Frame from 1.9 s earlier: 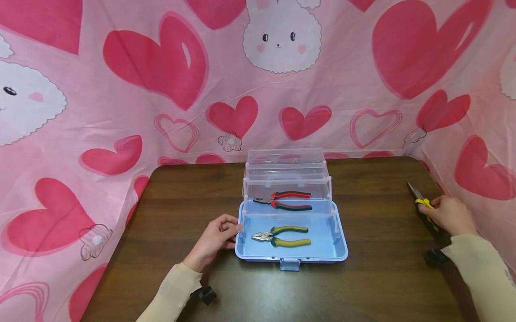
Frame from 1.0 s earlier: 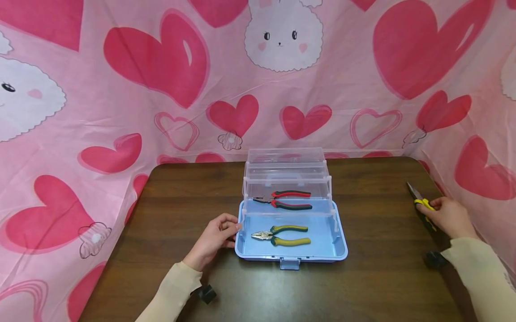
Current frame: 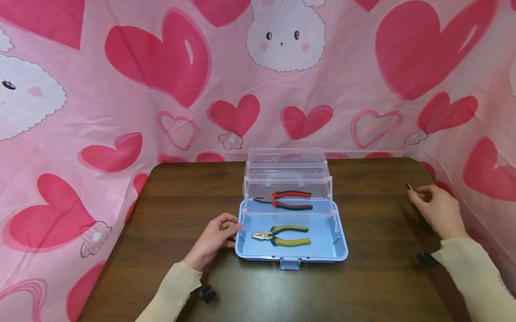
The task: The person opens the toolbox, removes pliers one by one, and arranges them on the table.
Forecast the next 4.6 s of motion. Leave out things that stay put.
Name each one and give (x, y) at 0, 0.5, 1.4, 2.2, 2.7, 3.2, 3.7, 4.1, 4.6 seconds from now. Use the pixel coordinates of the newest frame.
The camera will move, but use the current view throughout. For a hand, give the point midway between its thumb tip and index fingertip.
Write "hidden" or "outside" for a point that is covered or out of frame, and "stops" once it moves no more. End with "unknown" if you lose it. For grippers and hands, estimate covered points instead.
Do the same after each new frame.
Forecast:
right hand: (418, 195) (397, 191) (362, 190) (328, 193) (306, 199) (296, 203) (289, 204) stops

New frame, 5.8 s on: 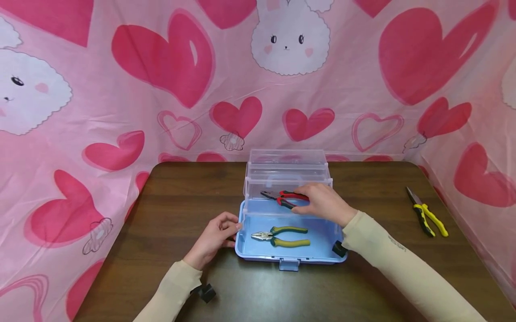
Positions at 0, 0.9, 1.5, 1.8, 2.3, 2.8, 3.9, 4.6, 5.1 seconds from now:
red and black pliers: (288, 199) (306, 207) (307, 207) (313, 206) (337, 203) (364, 203) (389, 207) (393, 207) (396, 208)
right hand: (293, 205) (312, 212) (314, 214) (321, 213) (346, 211) (373, 212) (397, 216) (402, 220) (403, 222)

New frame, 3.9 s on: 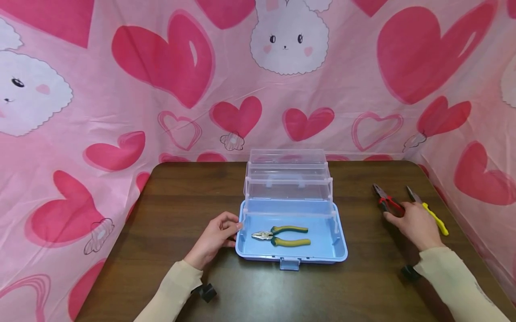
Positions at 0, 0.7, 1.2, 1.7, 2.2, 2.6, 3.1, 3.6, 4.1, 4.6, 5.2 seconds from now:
right hand: (397, 214) (403, 219) (403, 220) (405, 221) (406, 222) (405, 223) (405, 223) (406, 222) (397, 209) (375, 206) (355, 212)

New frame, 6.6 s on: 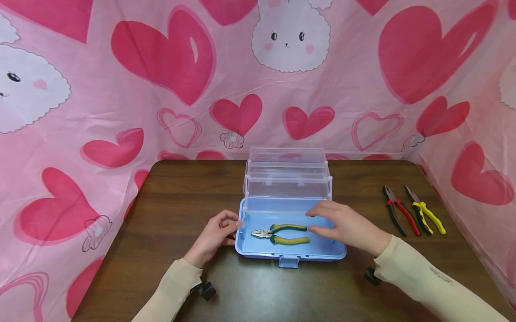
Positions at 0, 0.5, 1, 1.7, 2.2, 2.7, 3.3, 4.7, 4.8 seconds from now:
green and yellow pliers: (279, 234) (279, 234) (279, 234) (280, 234) (279, 234) (279, 234) (279, 235) (292, 238) (292, 237)
right hand: (309, 228) (302, 246) (297, 241) (291, 240) (289, 240) (285, 240) (286, 240) (300, 247) (300, 247)

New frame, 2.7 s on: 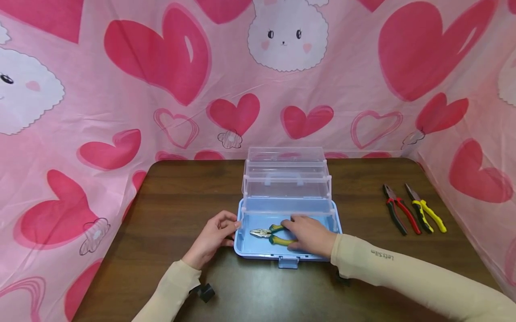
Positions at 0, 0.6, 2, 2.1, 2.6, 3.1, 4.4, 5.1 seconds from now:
green and yellow pliers: (278, 234) (279, 235) (291, 238) (291, 238) (292, 237) (294, 235) (322, 206) (357, 190)
right hand: (285, 240) (286, 240) (299, 247) (299, 247) (302, 247) (305, 245) (335, 219) (365, 205)

